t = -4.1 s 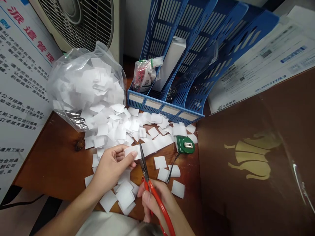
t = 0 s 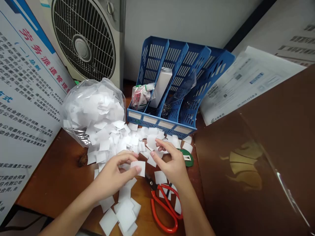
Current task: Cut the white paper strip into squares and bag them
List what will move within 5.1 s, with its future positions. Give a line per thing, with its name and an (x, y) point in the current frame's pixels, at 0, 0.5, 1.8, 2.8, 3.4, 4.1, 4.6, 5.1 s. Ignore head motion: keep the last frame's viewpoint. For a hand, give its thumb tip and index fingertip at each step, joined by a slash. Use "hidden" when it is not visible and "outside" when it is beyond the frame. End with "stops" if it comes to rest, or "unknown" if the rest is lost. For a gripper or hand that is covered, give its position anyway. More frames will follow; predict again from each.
red-handled scissors: (159, 197) (159, 197) (159, 197) (159, 197) (159, 197) (158, 194) (164, 203) (171, 212)
white paper strip: (154, 143) (151, 155) (155, 164) (155, 168) (154, 170) (152, 157) (126, 154) (139, 154)
white paper square: (138, 168) (145, 172) (144, 164) (144, 170) (143, 172) (131, 168) (126, 166) (131, 168)
left hand: (142, 165)/(139, 171) (151, 171)/(149, 174) (149, 167)/(141, 167) (147, 171)/(147, 171) (148, 175)/(149, 173) (135, 167)/(132, 163) (132, 171)/(131, 170) (135, 168)/(132, 167)
right hand: (153, 151)/(154, 141) (147, 164)/(138, 162) (150, 163)/(148, 167) (148, 166)/(146, 173) (145, 167)/(145, 173) (175, 212)/(168, 200) unknown

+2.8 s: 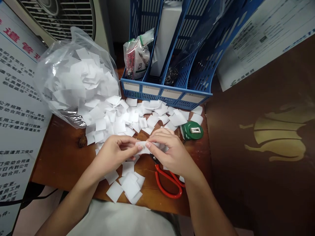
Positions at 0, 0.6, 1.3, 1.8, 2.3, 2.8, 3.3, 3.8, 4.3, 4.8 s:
red-handled scissors: (164, 176) (164, 176) (161, 168) (167, 175) (174, 183) stops
white paper strip: (154, 145) (153, 147) (151, 133) (121, 132) (134, 132) (157, 139) (175, 129) (175, 131) (178, 131) (178, 133)
green tape measure: (192, 131) (192, 131) (192, 131) (192, 131) (192, 131) (192, 131) (193, 128) (187, 127) (188, 127) (195, 132)
white paper square: (143, 147) (142, 149) (130, 146) (124, 144) (128, 147) (144, 149) (150, 131) (152, 135) hidden hidden
left hand: (145, 148)/(147, 148) (147, 152)/(148, 149) (133, 145)/(131, 141) (131, 149)/(130, 147) (131, 146)/(130, 145) (143, 150)/(152, 151) (146, 132)/(153, 130) (151, 137)/(160, 132) (164, 148)/(175, 142) (162, 149)/(176, 140)
right hand: (148, 143)/(146, 149) (145, 144)/(145, 150) (178, 182)/(171, 172) unknown

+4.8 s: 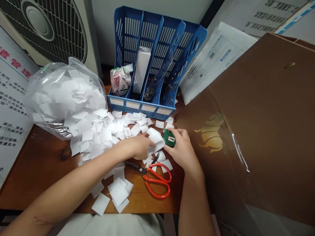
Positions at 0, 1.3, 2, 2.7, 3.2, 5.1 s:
white paper strip: (156, 140) (155, 136) (163, 129) (148, 140) (145, 140) (145, 140)
green tape measure: (169, 138) (160, 153) (166, 140) (168, 133) stops
white paper square: hidden hidden hidden (126, 147) (117, 147) (120, 150)
left hand: (144, 154)/(156, 146) (142, 156)/(155, 146) (140, 156)/(154, 144) (126, 145)/(128, 136) (118, 147)/(118, 145) (122, 148)/(122, 146)
right hand: (167, 143)/(167, 129) (156, 163)/(161, 152) (160, 142)/(164, 135) (166, 136)/(167, 128) (166, 137)/(166, 128) (145, 175)/(148, 188)

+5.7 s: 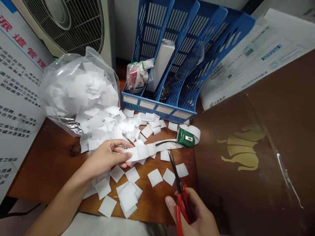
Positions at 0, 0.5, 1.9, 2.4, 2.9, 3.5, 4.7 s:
red-handled scissors: (181, 193) (156, 199) (151, 189) (150, 190) (150, 194) (179, 188) (156, 179)
white paper strip: (160, 147) (164, 147) (163, 147) (164, 147) (164, 147) (188, 138) (194, 136)
white paper square: (132, 154) (134, 157) (134, 156) (134, 156) (134, 158) (133, 155) (130, 140)
left hand: (134, 153)/(133, 150) (138, 156)/(135, 152) (137, 156)/(134, 152) (138, 156)/(134, 152) (136, 158)/(133, 154) (137, 153)/(133, 155) (132, 139)/(121, 147)
right hand: (166, 196)/(173, 202) (151, 207)/(150, 214) (143, 188)/(142, 202) (145, 192)/(141, 200) (140, 192)/(142, 209) (165, 183)/(167, 192) (185, 140)/(188, 149)

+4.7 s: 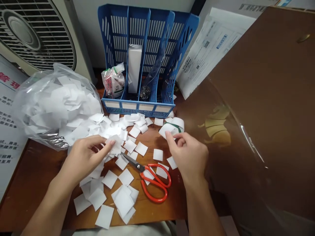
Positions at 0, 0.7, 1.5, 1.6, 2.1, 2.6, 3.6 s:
white paper strip: (172, 127) (149, 139) (145, 140) (138, 140) (138, 152) (139, 152) (144, 154)
white paper square: (114, 144) (129, 142) (136, 153) (136, 154) (133, 166) (135, 157) (135, 155)
left hand: (115, 143)/(108, 152) (126, 146)/(125, 143) (136, 154)/(135, 159) (136, 154)/(132, 161) (136, 164)/(131, 172) (135, 160)/(127, 163) (135, 153)/(136, 157)
right hand: (168, 133)/(174, 141) (150, 142)/(152, 136) (147, 142)/(145, 139) (147, 144)/(139, 137) (136, 152)/(135, 144) (138, 151)/(134, 149) (137, 150)/(133, 150)

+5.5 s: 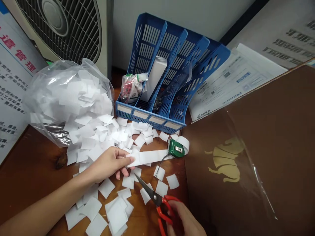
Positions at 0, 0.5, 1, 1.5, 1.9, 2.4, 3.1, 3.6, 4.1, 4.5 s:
red-handled scissors: (160, 204) (158, 202) (156, 201) (153, 199) (151, 198) (150, 199) (146, 200) (147, 204) stops
white paper strip: (155, 156) (155, 156) (158, 157) (158, 157) (157, 157) (158, 156) (178, 159) (177, 158) (172, 162) (170, 161)
white paper square: (133, 159) (134, 161) (137, 163) (137, 164) (136, 163) (136, 164) (131, 153) (129, 146) (134, 163) (155, 158)
left hand: (139, 161)/(135, 169) (139, 158)/(137, 163) (141, 162)/(138, 166) (142, 163)/(139, 167) (141, 163)/(139, 168) (141, 163)/(138, 168) (136, 152)/(126, 160) (129, 146)/(130, 152) (138, 160)/(146, 156) (163, 158)/(162, 155)

